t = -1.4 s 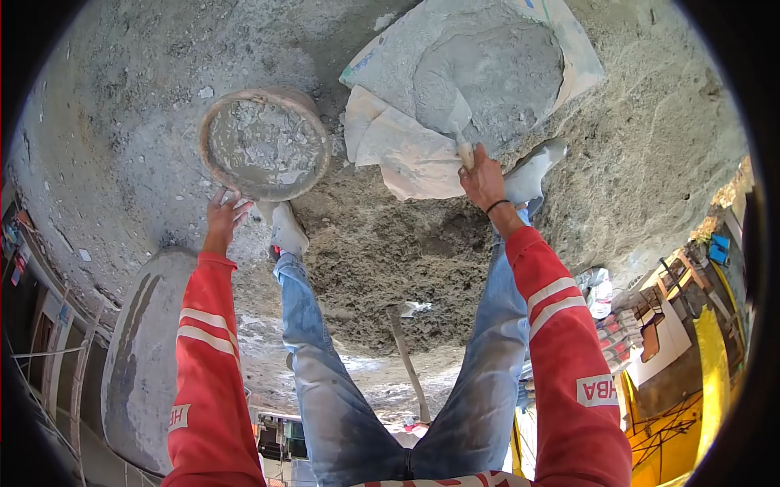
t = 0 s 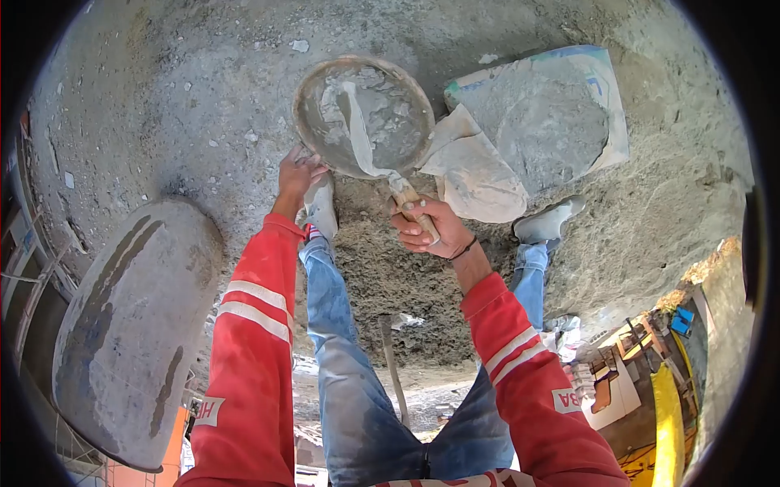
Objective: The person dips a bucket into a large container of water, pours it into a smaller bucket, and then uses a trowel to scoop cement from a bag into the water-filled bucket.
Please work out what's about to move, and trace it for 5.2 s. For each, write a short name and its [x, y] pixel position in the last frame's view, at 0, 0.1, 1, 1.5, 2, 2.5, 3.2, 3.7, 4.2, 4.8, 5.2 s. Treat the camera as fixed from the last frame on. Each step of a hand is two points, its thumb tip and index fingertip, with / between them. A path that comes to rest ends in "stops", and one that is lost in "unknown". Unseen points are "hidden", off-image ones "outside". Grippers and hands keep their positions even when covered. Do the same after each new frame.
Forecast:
steel trowel with wooden handle: [369, 164] [426, 170] [528, 178] [525, 169] [436, 162] [349, 144] [508, 182] [539, 146] [518, 163] [432, 177] [402, 174]
right hand: [413, 207]/[398, 211] [460, 224]/[450, 220] [524, 220]/[535, 209] [519, 207]/[526, 201] [440, 223]/[448, 219] [379, 184]/[367, 188] [511, 236]/[515, 227] [532, 186]/[543, 179] [517, 204]/[525, 197] [448, 238]/[451, 226] [441, 228]/[427, 227]

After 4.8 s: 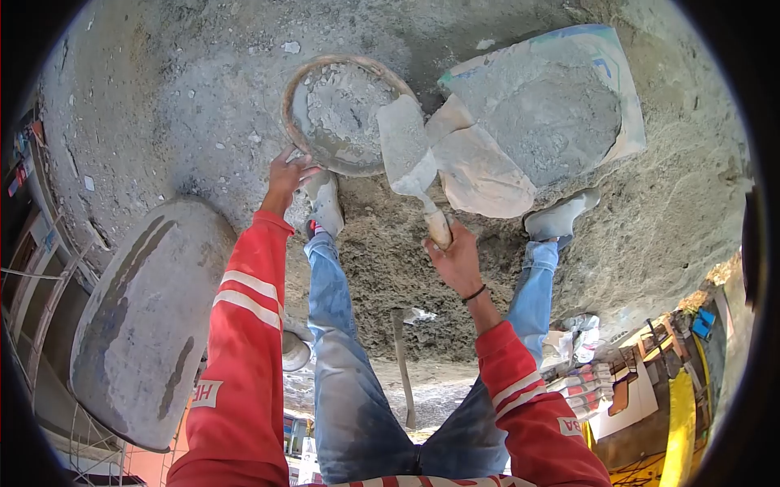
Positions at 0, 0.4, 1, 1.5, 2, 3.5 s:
steel trowel with wooden handle: [414, 173] [374, 173] [536, 164] [524, 151] [393, 171] [358, 237]
right hand: [432, 237]/[437, 225] [416, 228]/[402, 227] [530, 209]/[542, 200] [523, 201]/[532, 197] [412, 233]/[426, 213] [359, 244]/[369, 249]

